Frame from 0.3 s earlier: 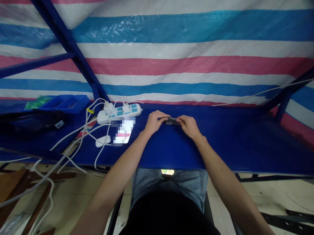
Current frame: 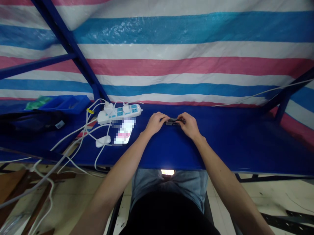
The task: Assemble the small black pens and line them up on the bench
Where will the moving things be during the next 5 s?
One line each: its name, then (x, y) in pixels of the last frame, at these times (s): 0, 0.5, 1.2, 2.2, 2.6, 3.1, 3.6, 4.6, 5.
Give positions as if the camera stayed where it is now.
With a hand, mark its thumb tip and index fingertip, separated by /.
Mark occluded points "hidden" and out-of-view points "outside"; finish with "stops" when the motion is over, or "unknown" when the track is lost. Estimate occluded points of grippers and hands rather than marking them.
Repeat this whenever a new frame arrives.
small black pen: (173, 119) (173, 119) (176, 113) (174, 115) (175, 117) hidden hidden hidden hidden
left hand: (169, 117)/(170, 119) (169, 118)/(171, 119) (166, 113)/(167, 115) (164, 115)/(166, 116) (166, 110)/(168, 108) (172, 116)/(173, 111) (171, 125)/(171, 124) (171, 118)/(171, 120) (170, 117)/(168, 123)
right hand: (177, 120)/(177, 120) (177, 120)/(177, 120) (196, 105)/(182, 112) (184, 114)/(183, 115) (185, 111)/(182, 112) (178, 117)/(180, 115) (175, 125)/(176, 124) (177, 119)/(174, 120) (176, 119)/(173, 121)

